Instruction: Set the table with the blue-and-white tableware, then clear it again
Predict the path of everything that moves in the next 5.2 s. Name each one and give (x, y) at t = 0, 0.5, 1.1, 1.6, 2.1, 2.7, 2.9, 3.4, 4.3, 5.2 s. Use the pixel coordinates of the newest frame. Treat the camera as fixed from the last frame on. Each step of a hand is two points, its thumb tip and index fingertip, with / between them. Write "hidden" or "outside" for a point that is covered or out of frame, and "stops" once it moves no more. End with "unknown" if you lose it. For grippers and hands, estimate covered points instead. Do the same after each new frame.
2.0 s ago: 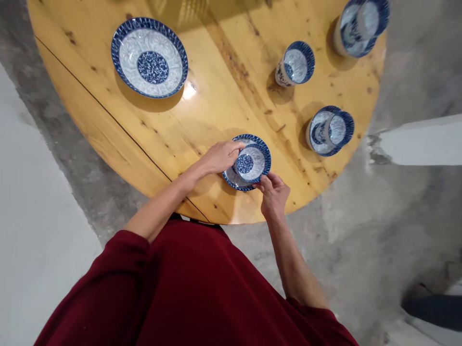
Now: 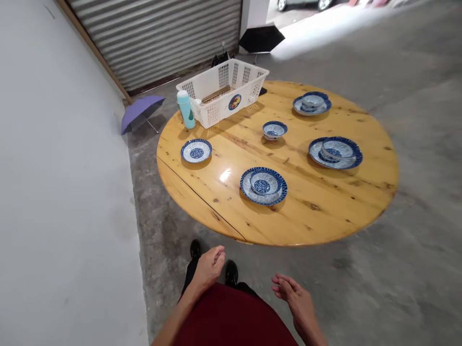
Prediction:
blue-and-white bowl: (274, 131) (274, 131) (274, 131) (274, 131) (275, 127) (215, 146) (202, 146) (195, 149) (194, 149) (189, 142)
left hand: (223, 256)/(227, 251) (172, 229)/(177, 225) (162, 203)/(168, 203) (165, 185)/(167, 188) (181, 164)/(183, 167) (204, 141)/(207, 145) (192, 142)/(191, 147) (188, 145)/(187, 150) (188, 144)/(188, 148) (161, 142)/(165, 145)
right hand: (278, 278)/(276, 277) (221, 238)/(224, 238) (220, 189)/(222, 190) (266, 138)/(267, 137) (273, 132)/(273, 130) (214, 147)/(215, 149) (201, 147)/(202, 149) (193, 152)/(198, 154) (195, 151)/(198, 154) (193, 157)/(200, 164)

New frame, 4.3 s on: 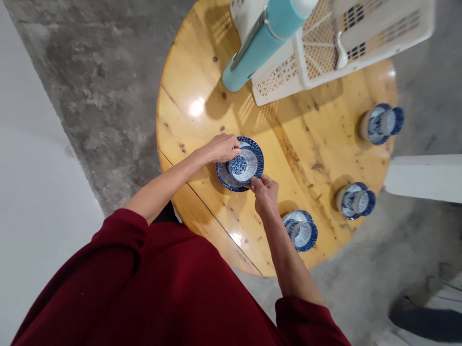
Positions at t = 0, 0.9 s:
blue-and-white bowl: (244, 163) (246, 154)
left hand: (238, 153)/(234, 160) (177, 128)/(177, 126)
right hand: (251, 177)/(253, 183) (271, 220)/(261, 214)

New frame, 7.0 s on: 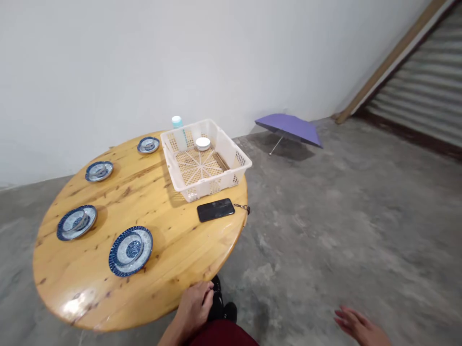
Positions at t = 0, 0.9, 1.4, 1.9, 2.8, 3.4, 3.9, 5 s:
stack of small white saucers: (203, 144) (203, 144) (208, 149) (206, 150) (198, 155) (201, 153) hidden (215, 270)
left hand: (209, 291)/(215, 291) (185, 248)/(187, 249) (194, 238)/(195, 239) unknown
right hand: (342, 308)/(342, 310) (210, 145)/(211, 144) (207, 146)/(208, 146) (207, 149)/(209, 145) (200, 153)/(198, 150) (201, 153)/(199, 149) unknown

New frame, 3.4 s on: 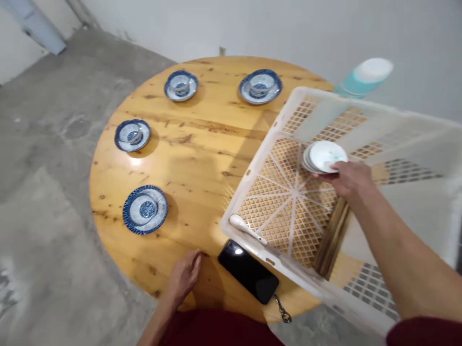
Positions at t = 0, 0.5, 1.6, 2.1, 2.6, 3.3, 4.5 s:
stack of small white saucers: (325, 159) hidden (181, 328) outside outside outside (111, 194)
left hand: (199, 258)/(204, 254) (197, 264)/(206, 244) (157, 338)/(171, 312) outside outside outside/(63, 329) (93, 188)/(113, 185)

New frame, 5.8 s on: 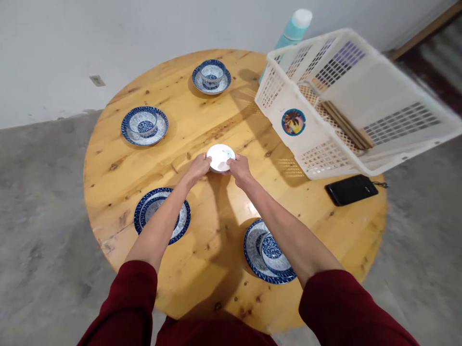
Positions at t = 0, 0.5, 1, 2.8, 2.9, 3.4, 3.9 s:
small white saucer: hidden hidden (221, 160) (325, 206) (335, 226) (323, 228) (324, 228)
right hand: (226, 163)/(224, 159) (225, 163)/(223, 160) (231, 158)/(233, 156) (341, 213)/(338, 210) (355, 234)/(351, 231) (343, 234)/(337, 230) (340, 233)/(334, 228)

